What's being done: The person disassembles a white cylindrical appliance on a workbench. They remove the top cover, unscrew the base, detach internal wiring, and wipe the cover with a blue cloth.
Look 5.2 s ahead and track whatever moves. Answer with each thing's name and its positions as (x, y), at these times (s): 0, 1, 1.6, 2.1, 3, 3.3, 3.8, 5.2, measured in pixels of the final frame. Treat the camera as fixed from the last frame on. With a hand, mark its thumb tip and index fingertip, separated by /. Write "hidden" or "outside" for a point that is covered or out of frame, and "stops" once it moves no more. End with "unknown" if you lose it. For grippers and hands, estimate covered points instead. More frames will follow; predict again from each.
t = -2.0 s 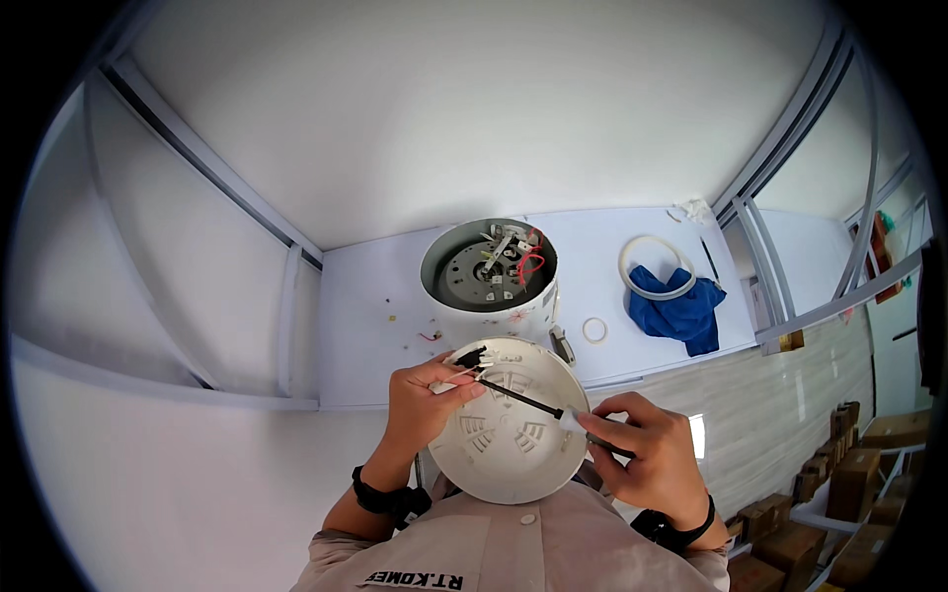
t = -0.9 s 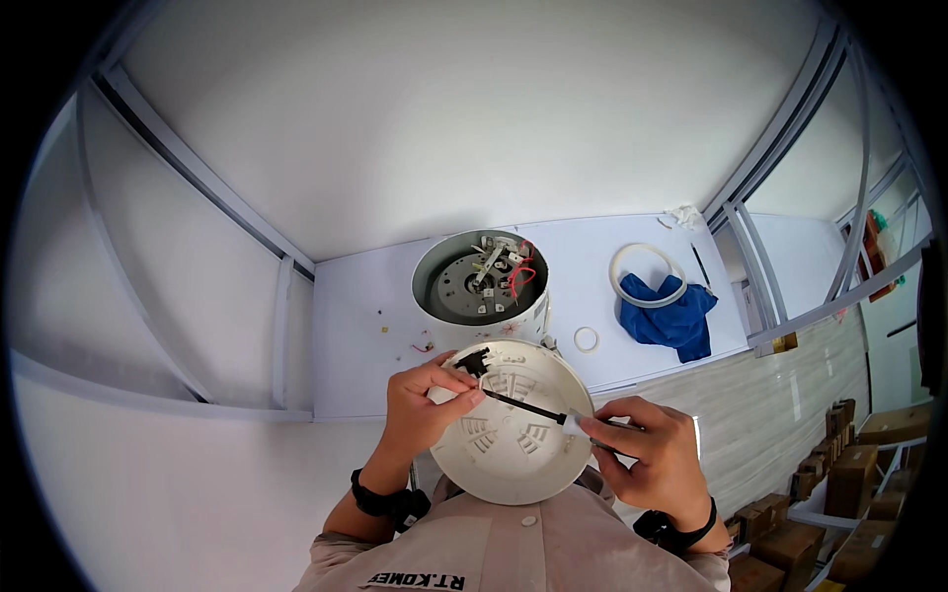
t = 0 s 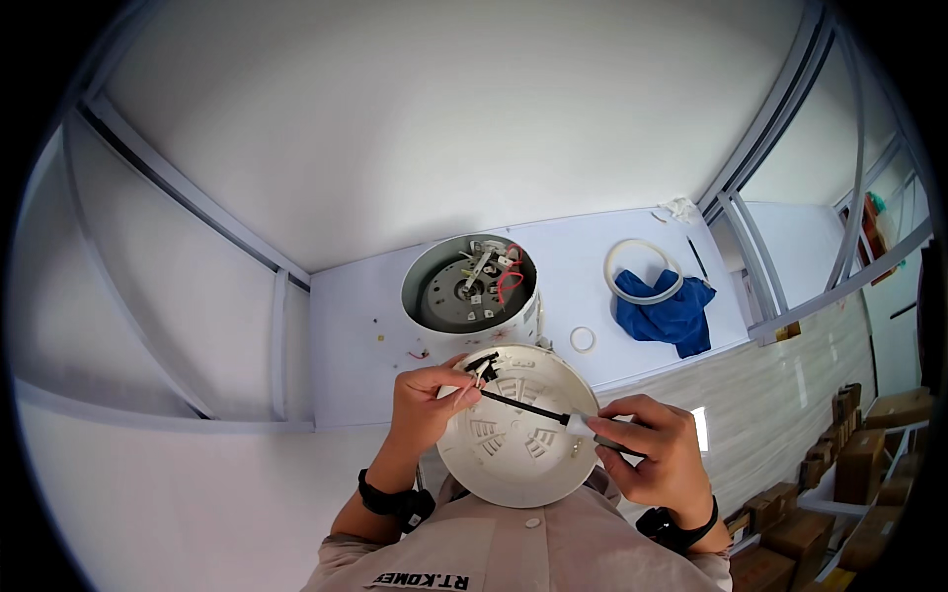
round cream plastic cover: (520, 428) (518, 428) (519, 428) (523, 426) (539, 426) stops
gray-handled screwdriver: (579, 426) (574, 422) (574, 425) (591, 409) (620, 400) (629, 403) (637, 413) (634, 413)
left hand: (476, 393)/(475, 383) (468, 391)/(460, 388) (471, 394)/(465, 386) (487, 391)/(487, 357) (515, 382)/(513, 350) (527, 384)/(519, 357) (538, 392)/(533, 370) (520, 387)/(515, 379)
right hand: (606, 452)/(591, 424) (604, 445)/(584, 425) (600, 453)/(588, 426) (627, 436)/(631, 413) (650, 430)/(659, 408) (658, 436)/(666, 412) (663, 444)/(672, 424) (664, 444)/(673, 423)

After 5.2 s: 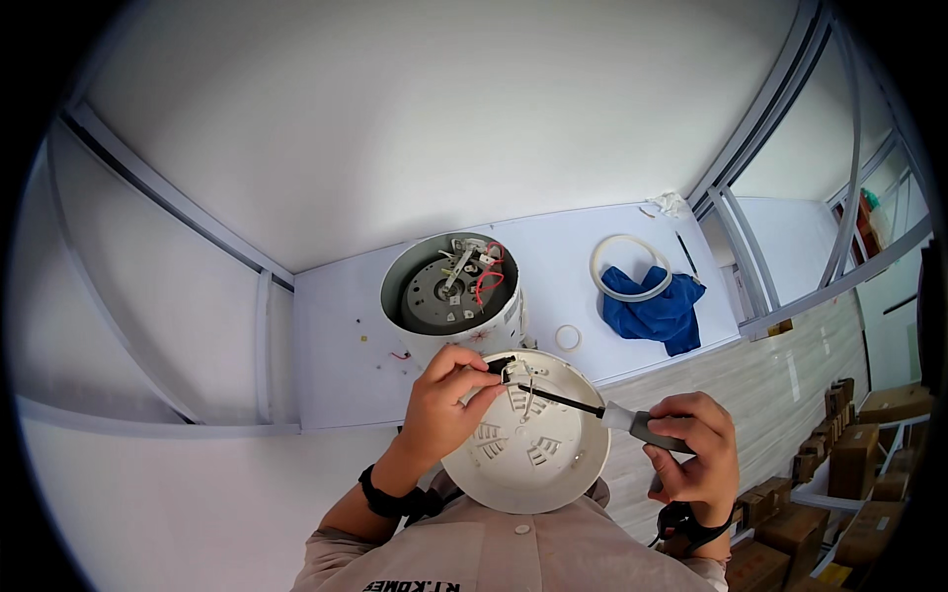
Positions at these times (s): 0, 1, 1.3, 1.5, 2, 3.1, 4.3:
round cream plastic cover: (526, 432) (525, 435) (525, 433) (531, 433) (527, 445) (632, 390) (582, 305)
gray-handled screwdriver: (616, 417) (601, 418) (590, 403) (593, 399) (593, 416) (726, 349) (641, 322)
left hand: (500, 389)/(494, 381) (500, 388)/(496, 383) (502, 385)/(497, 382) (508, 387)/(504, 384) (506, 407)/(505, 403) (600, 364)/(596, 362) (550, 303)/(548, 303)
right hand: (648, 450)/(657, 429) (635, 446)/(639, 426) (613, 424)/(630, 390) (625, 412)/(638, 375) (623, 424)/(625, 398) (767, 340)/(749, 323) (622, 301)/(621, 306)

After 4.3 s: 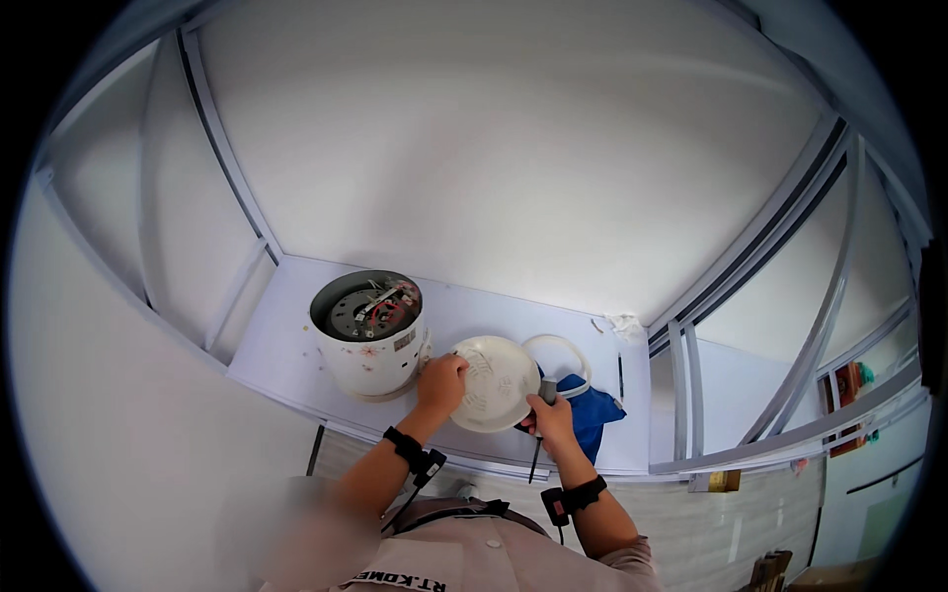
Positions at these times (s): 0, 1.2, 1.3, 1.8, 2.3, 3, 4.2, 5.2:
round cream plastic cover: (492, 383) (493, 362) (492, 362) (490, 360) (477, 350) (477, 359) stops
gray-handled screwdriver: (542, 420) (549, 405) (551, 408) (548, 417) (563, 408) (532, 411) (509, 408) (509, 408)
blue cloth: (588, 413) (588, 413) (588, 413) (588, 413) (588, 413) (588, 413) (576, 365) (565, 390)
left hand: (465, 370)/(464, 369) (470, 371)/(471, 354) (472, 373)/(470, 355) (482, 415)/(476, 406) (472, 398)/(467, 395) (466, 416)/(465, 404) (480, 411)/(479, 408) (486, 418)/(483, 415)
right hand: (529, 394)/(529, 398) (534, 374)/(537, 376) (534, 382)/(538, 383) (530, 393)/(536, 391) (543, 391)/(551, 385) (525, 404)/(533, 375) (569, 362)/(575, 343) (502, 382)/(488, 371)

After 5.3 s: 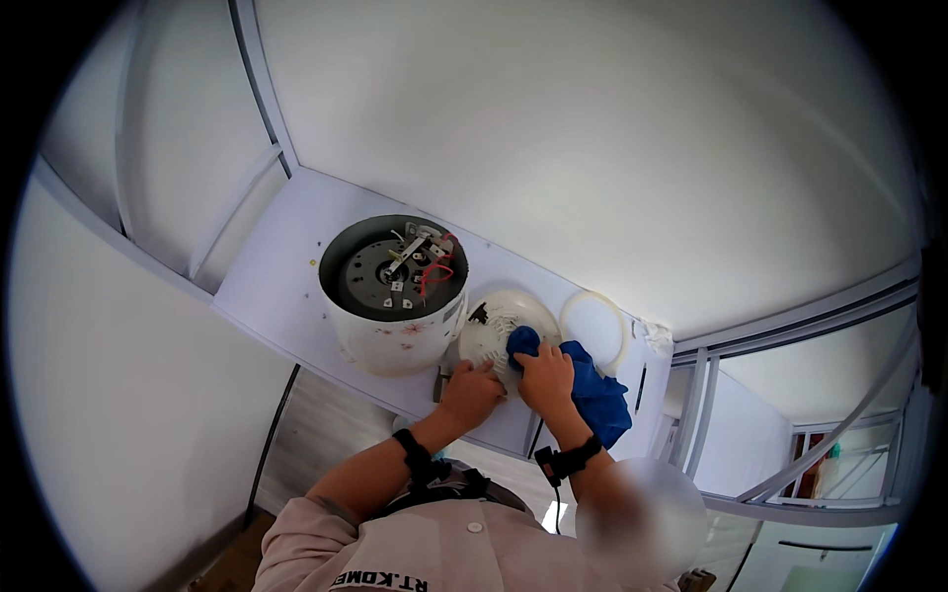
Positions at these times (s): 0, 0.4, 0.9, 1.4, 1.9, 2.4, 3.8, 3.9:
blue cloth: (587, 386) (583, 390) (581, 363) (582, 366) (582, 367) (571, 392) (609, 396) (611, 395)
left hand: (499, 399)/(495, 396) (498, 401)/(494, 398) (495, 400)/(492, 399) (497, 403)/(492, 398) (494, 402)/(494, 397) (490, 393)/(496, 392) (518, 435)/(510, 425) (520, 433)/(511, 424)
right hand: (528, 374)/(515, 357) (519, 376)/(509, 363) (526, 326)/(510, 308) (528, 330)/(529, 322) (549, 330)/(554, 309) (478, 357)/(470, 342) (640, 388)/(660, 381) (630, 389)/(653, 379)

